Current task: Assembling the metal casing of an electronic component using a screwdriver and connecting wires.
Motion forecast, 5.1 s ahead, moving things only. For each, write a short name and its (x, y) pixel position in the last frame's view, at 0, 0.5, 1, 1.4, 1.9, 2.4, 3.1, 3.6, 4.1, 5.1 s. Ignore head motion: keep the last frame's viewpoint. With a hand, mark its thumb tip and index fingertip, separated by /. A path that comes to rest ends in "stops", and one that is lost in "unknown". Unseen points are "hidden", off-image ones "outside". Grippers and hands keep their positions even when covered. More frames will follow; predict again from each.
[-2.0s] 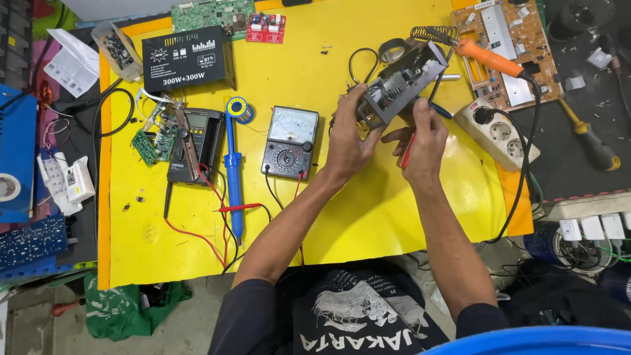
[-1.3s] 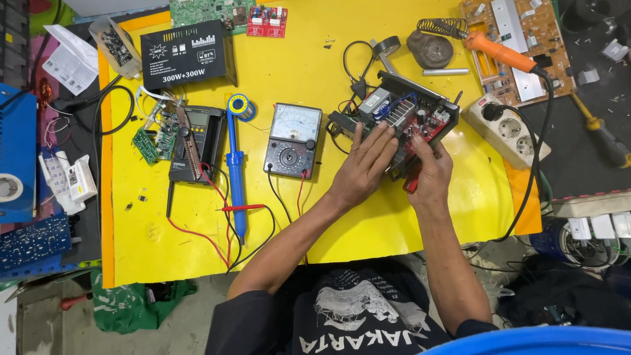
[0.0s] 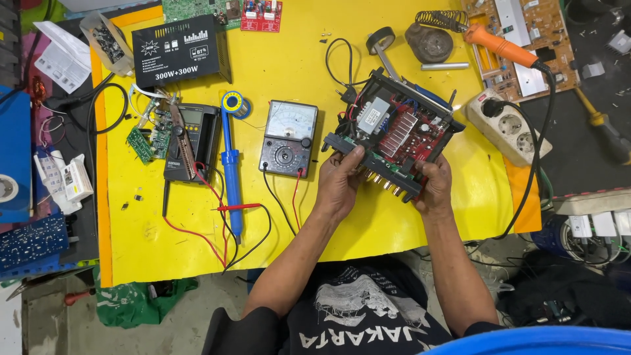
black amplifier chassis with red circuit board: (394, 133) (370, 132) (379, 134) (377, 134) (375, 134) (375, 137) (376, 138) (377, 139) (379, 140) (382, 146)
red-handled screwdriver: (434, 148) (437, 151) (438, 140) (438, 141) (436, 139) (435, 140) (435, 139) (437, 139) (441, 140) (453, 143)
left hand: (363, 145)/(362, 143) (343, 146)/(337, 137) (357, 152)/(348, 143) (358, 154)/(348, 143) (360, 155)/(349, 147) (360, 155)/(350, 148) (356, 156)/(342, 147) (354, 158)/(340, 147) (357, 161)/(342, 151) (359, 181)/(345, 154)
right hand: (418, 166)/(418, 144) (445, 143)/(424, 144) (435, 119)/(429, 131) (436, 125)/(429, 131) (437, 128)/(428, 130) (437, 130)/(428, 129) (438, 131)/(427, 128) (438, 133)/(428, 129) (444, 136)/(431, 131) (458, 151)/(442, 131)

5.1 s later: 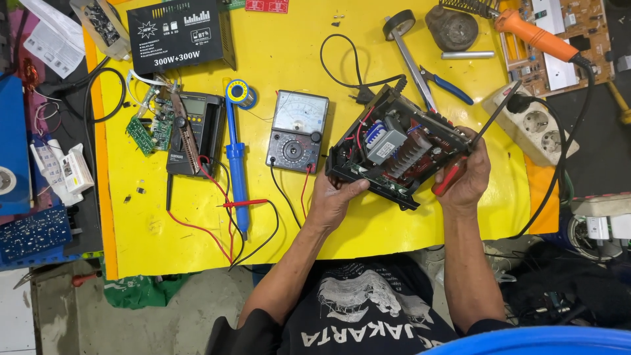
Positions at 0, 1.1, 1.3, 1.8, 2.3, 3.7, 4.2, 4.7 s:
red-handled screwdriver: (473, 144) (478, 148) (476, 148) (473, 146) (468, 144) (461, 144) (456, 143) (469, 146)
left hand: (372, 183)/(357, 153) (377, 195)/(361, 165) (376, 188)/(360, 159) (371, 182)/(354, 153) (365, 187)/(351, 156) (366, 151)/(355, 141) (365, 145)/(354, 146) (363, 143)/(351, 142)
right hand: (479, 154)/(462, 131) (485, 160)/(467, 135) (483, 158)/(466, 134) (477, 153)/(459, 134) (477, 145)/(454, 135) (461, 138)/(447, 132) (459, 134)/(443, 134) (462, 140)/(453, 140)

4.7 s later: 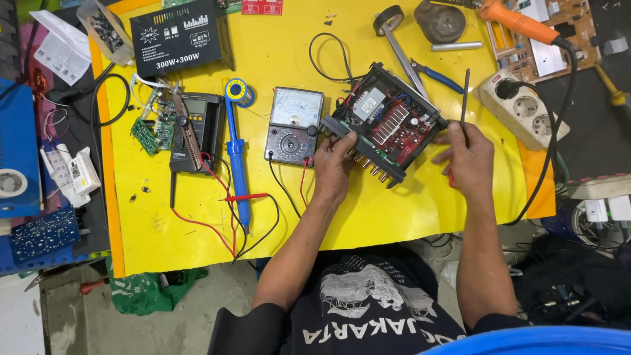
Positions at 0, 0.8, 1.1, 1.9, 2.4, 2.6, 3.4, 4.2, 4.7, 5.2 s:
black amplifier chassis with red circuit board: (385, 122) (382, 127) (383, 128) (385, 128) (384, 129) (385, 128) (381, 133) (386, 145) (389, 144) (392, 144)
black metal cover marked 300W+300W: (179, 37) (179, 37) (179, 37) (176, 33) outside (220, 2) (442, 97) (395, 119) (398, 112) (397, 118)
red-handled screwdriver: (460, 130) (406, 73) stops
left hand: (357, 131)/(346, 131) (367, 145)/(356, 148) (367, 173)/(353, 155) (175, 47)/(142, 70) outside/(102, 5) (217, 19)/outside (324, 125)/(326, 114) (338, 100)/(335, 102) (358, 100)/(350, 86) (350, 105)/(350, 80)
right hand: (453, 124)/(446, 126) (444, 109)/(436, 100) (444, 107)/(436, 98) (444, 107)/(438, 102) (444, 109)/(438, 102) (450, 111)/(455, 96) (479, 136)/(487, 114) (427, 141)/(449, 112) (428, 127)/(459, 97) (425, 144)/(462, 111)

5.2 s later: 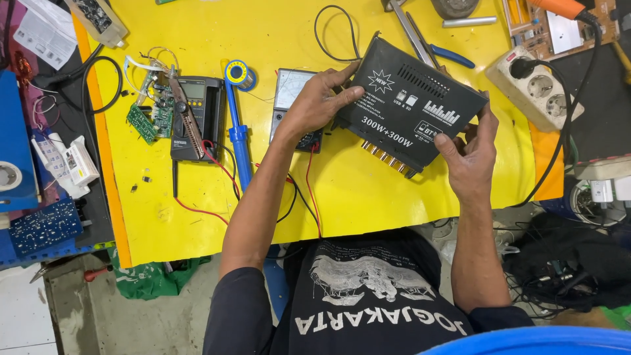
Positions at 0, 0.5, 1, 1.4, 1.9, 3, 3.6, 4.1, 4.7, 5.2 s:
left hand: (360, 90)/(359, 63) (362, 93)/(363, 59) (360, 98)/(364, 51) (357, 101)/(364, 53) (353, 102)/(363, 62) (349, 135)/(354, 72) (349, 137)/(356, 75) (343, 136)/(351, 83) (344, 138)/(352, 89) (348, 137)/(351, 84)
right hand: (440, 131)/(479, 96) (436, 140)/(483, 102) (431, 144)/(493, 94) (433, 141)/(482, 94) (434, 144)/(481, 95) (442, 137)/(481, 97) (474, 120)/(474, 95) (464, 118)/(470, 94) (467, 116)/(470, 96) (463, 109)/(483, 93)

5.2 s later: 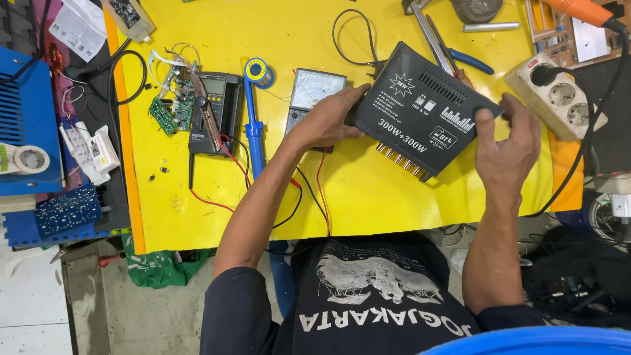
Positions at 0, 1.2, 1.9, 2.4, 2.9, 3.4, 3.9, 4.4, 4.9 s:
black metal cover marked 300W+300W: (426, 108) (417, 110) (419, 111) (420, 116) stops
red-handled screwdriver: (450, 57) (450, 57) (450, 57) (450, 57) (450, 57) (450, 57) (450, 57) (451, 72) (474, 67)
left hand: (363, 137)/(369, 84) (362, 136)/(369, 82) (382, 64)/(368, 47) (401, 47)/(394, 52) (392, 48)/(389, 46) (403, 48)/(392, 52) (403, 47)/(384, 50) (408, 41)/(387, 57) (404, 50)/(393, 67)
right hand: (482, 112)/(503, 98) (425, 82)/(447, 48) (492, 112)/(482, 101) (484, 108)/(483, 109) (484, 108)/(484, 109) (484, 110)/(486, 107) (473, 77)/(469, 75) (447, 72)/(447, 78) (502, 71)/(496, 77)

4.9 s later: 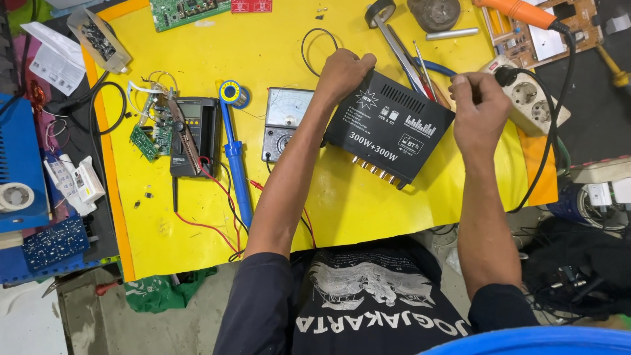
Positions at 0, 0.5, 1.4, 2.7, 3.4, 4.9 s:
black metal cover marked 300W+300W: (389, 125) (383, 127) (388, 123) (386, 125) (391, 127) (393, 170)
left hand: (369, 63)/(359, 80) (376, 50)/(365, 63) (351, 141)/(353, 161) (349, 144)/(349, 171) (360, 67)/(351, 105) (327, 158)/(323, 106)
right hand: (460, 77)/(456, 83) (436, 113)/(438, 99) (359, 122)/(397, 86) (441, 126)/(457, 112) (432, 123)/(433, 128) (468, 163)/(464, 122)

